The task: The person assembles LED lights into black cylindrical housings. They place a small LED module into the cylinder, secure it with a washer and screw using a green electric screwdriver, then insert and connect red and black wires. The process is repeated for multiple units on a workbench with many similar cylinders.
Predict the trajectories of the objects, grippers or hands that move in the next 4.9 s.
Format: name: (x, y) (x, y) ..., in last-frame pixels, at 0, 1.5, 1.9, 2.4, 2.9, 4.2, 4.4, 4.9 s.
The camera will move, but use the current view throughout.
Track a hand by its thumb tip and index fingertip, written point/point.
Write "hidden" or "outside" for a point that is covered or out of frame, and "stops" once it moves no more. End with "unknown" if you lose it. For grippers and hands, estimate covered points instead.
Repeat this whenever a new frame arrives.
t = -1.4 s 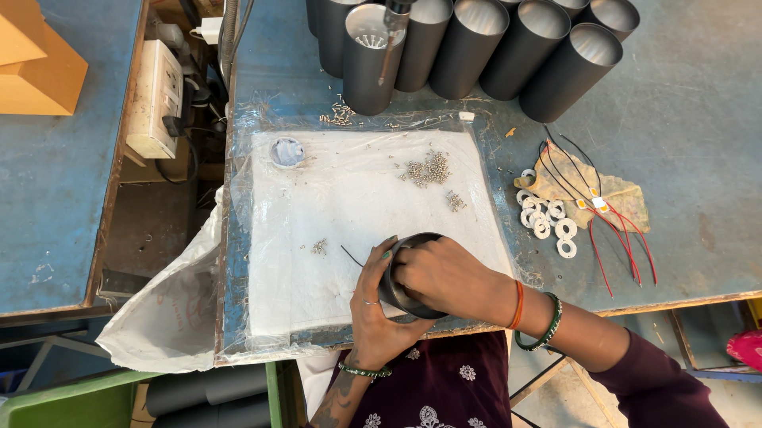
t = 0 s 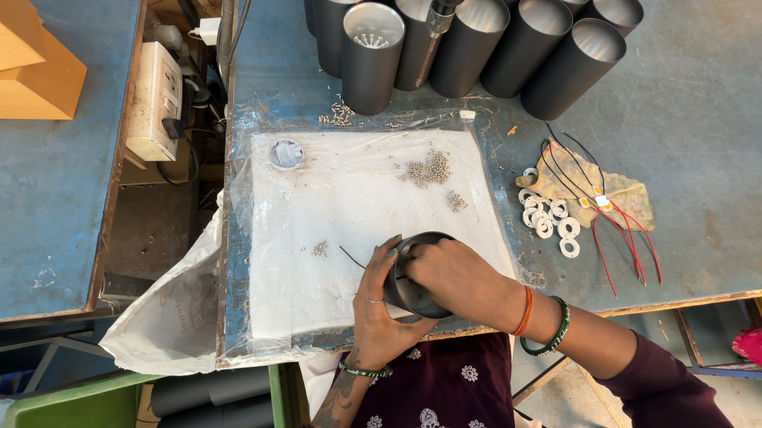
left hand: (442, 307)/(396, 251) (443, 310)/(401, 252) (438, 308)/(390, 248) (440, 307)/(390, 250) (434, 305)/(381, 244) (436, 305)/(390, 243) stops
right hand: (422, 285)/(416, 275) (420, 285)/(424, 279) (438, 278)/(426, 269) (424, 281)/(422, 275) (416, 271)/(418, 266) (431, 269)/(414, 257) (422, 281)/(417, 273) (412, 279)/(414, 275)

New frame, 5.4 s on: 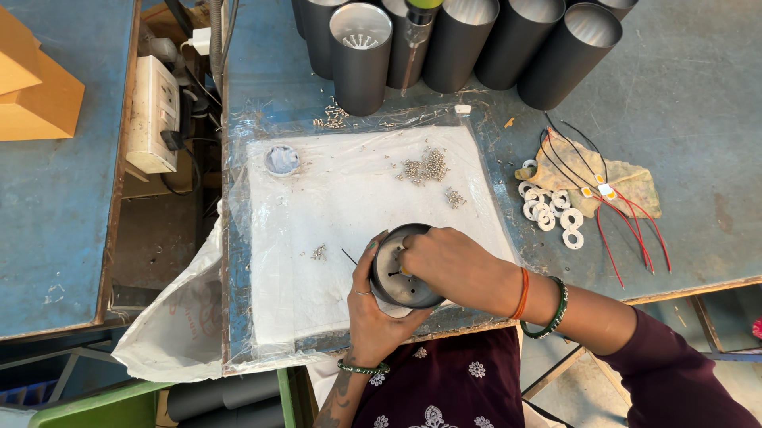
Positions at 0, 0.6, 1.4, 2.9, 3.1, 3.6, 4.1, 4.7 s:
black cylindrical housing: (408, 267) (406, 269) (391, 282) (400, 257) (397, 277) (417, 273) stops
LED module with red and black wires: (401, 260) (397, 269) (392, 279) hidden (398, 276) hidden hidden hidden
white plastic ring washer: hidden hidden (545, 224) (475, 253) (514, 222) (403, 272) (407, 275) (407, 282)
left hand: (432, 305)/(375, 242) (429, 307)/(378, 241) (410, 307)/(369, 252) (431, 286)/(398, 223) (407, 306)/(373, 242) (419, 311)/(379, 245) stops
right hand: (421, 272)/(417, 268) (411, 273)/(417, 269) (539, 234)/(541, 217) (479, 267)/(478, 246) (502, 237)/(506, 203) (418, 286)/(410, 270) (425, 282)/(421, 273) (427, 284)/(416, 273)

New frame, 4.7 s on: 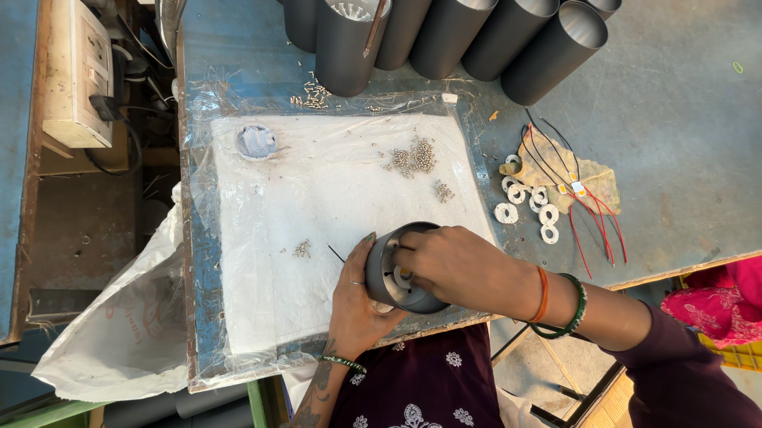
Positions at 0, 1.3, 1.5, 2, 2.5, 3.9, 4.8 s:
left hand: (411, 306)/(370, 238) (413, 302)/(371, 235) (413, 304)/(372, 236) (413, 302)/(369, 235) (421, 317)/(360, 243) (369, 315)/(358, 322) (374, 312)/(366, 318)
right hand: (422, 279)/(410, 267) (429, 274)/(411, 264) (426, 275)/(413, 267) (423, 273)/(409, 264) (434, 283)/(424, 256) (425, 321)/(433, 293) (431, 323)/(436, 294)

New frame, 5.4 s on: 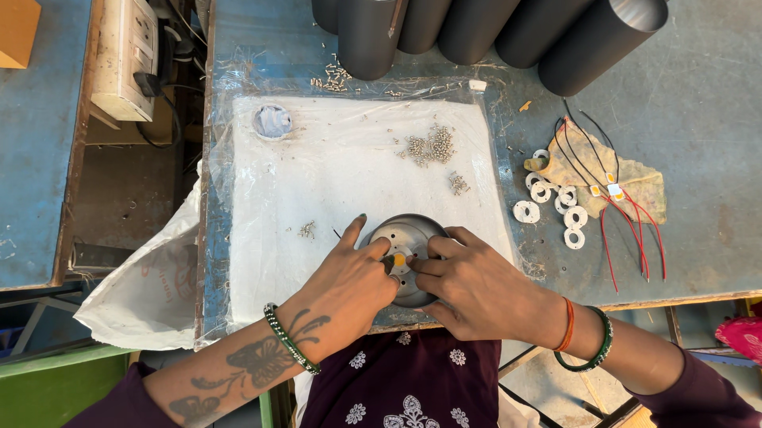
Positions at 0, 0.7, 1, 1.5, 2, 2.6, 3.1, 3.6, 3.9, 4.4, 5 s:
black cylindrical housing: (407, 259) (405, 261) (408, 260) (407, 259) (399, 259) (399, 256) (401, 253) (401, 247) (402, 243) stops
small silver screw: hidden hidden hidden hidden hidden (442, 160) (447, 155) (407, 109) (384, 52) (388, 49) hidden
left hand: (364, 300)/(361, 307) (362, 302)/(356, 309) (371, 309)/(362, 303) (336, 300)/(340, 286) (334, 293)/(332, 290) (334, 292)/(332, 288) (333, 286)/(335, 283) (340, 286)/(347, 272) (347, 289)/(351, 271) (347, 283)/(351, 270) (351, 282)/(356, 267)
right hand: (429, 316)/(430, 288) (433, 314)/(429, 293) (436, 315)/(429, 289) (426, 315)/(423, 285) (483, 181)/(477, 172) (443, 162)/(442, 157) (445, 153)/(446, 152) (413, 100)/(410, 92) (378, 44)/(383, 24) (382, 44)/(382, 19) (422, 36)/outside

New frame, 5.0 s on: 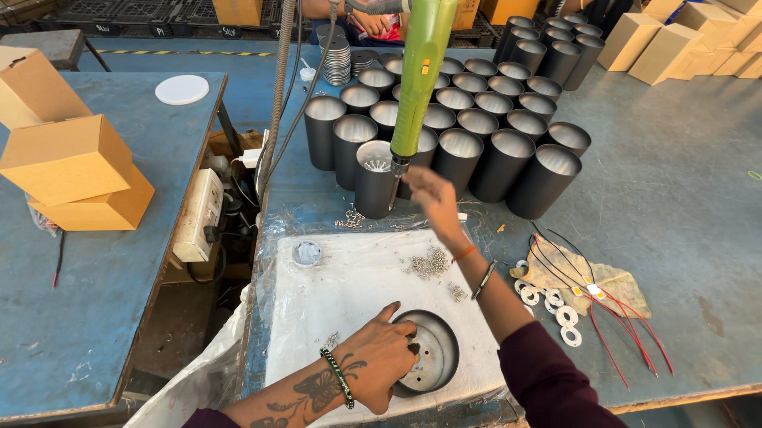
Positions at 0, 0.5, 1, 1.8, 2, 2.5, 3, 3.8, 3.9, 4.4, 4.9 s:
black cylindrical housing: (419, 352) (424, 353) (429, 356) (433, 359) (433, 359) (434, 360) (432, 358) (420, 352) stops
green electric screwdriver: (421, 77) (437, 123) (575, 226) (546, 282) (547, 282) (553, 299) (549, 293) (534, 262) (537, 262) (545, 252) (524, 249)
small silver screw: hidden hidden hidden hidden hidden hidden hidden hidden (341, 333) (365, 351) (386, 373)
left hand: (372, 391)/(377, 376) (370, 391)/(382, 379) (376, 395)/(383, 388) (384, 393)/(384, 393) (384, 395)/(384, 392) (385, 398)/(385, 395) (383, 396)/(383, 393) (336, 335)/(334, 334) (339, 334)/(336, 333) (361, 351)/(345, 336) (385, 375)/(353, 351)
right hand: (414, 191)/(400, 165) (460, 75)/(430, 83) (699, 195)/(569, 213) (638, 311)/(507, 302) (632, 310)/(506, 303) (626, 344)/(501, 312) (604, 335)/(485, 311) (647, 293)/(537, 280) (652, 295)/(537, 280) (679, 289)/(532, 278) (658, 282)/(503, 278)

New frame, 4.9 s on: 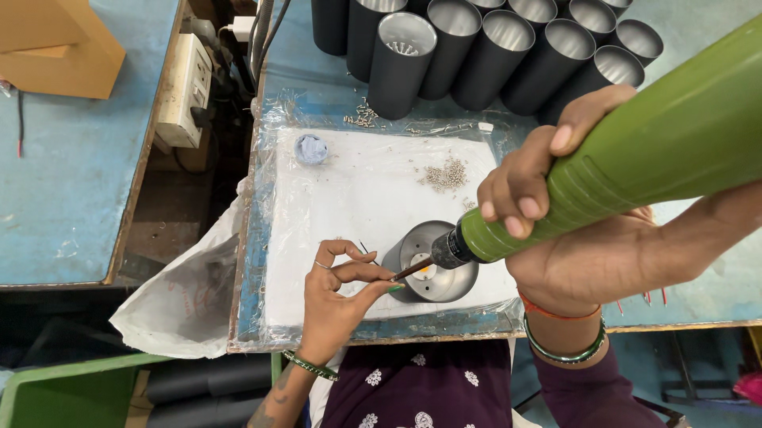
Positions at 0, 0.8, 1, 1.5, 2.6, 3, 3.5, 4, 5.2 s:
black cylindrical housing: (432, 263) (432, 263) (429, 264) (430, 267) (430, 268) (435, 265) (432, 268) (432, 273) (131, 395)
LED module with red and black wires: (424, 269) (424, 269) (423, 267) (422, 267) (422, 267) (422, 268) (423, 270) (422, 272) (144, 400)
white plastic ring washer: (424, 266) (424, 266) (422, 267) (422, 268) (422, 267) (423, 268) (423, 271) (423, 272) (144, 399)
green electric screwdriver: (625, 155) (654, 136) (655, 132) (624, 133) (594, 185) (637, 175) (632, 207) (623, 226) hidden
small silver screw: (393, 279) (413, 266) (437, 255) (429, 247) hidden hidden hidden hidden hidden
left hand: (391, 281)/(360, 255) (423, 295)/(377, 240) (436, 322)/(393, 229) (441, 312)/(403, 230) (444, 309)/(403, 234) (444, 306)/(397, 230) (435, 308)/(398, 239) (435, 306)/(399, 240) (195, 403)/(52, 422)
right hand: outside/(572, 191) outside/(605, 153) outside/(591, 162) (661, 209)/(519, 177) (617, 244)/(487, 213) (706, 237)/(542, 204) (666, 274)/(518, 227) (652, 288)/(514, 234) unknown

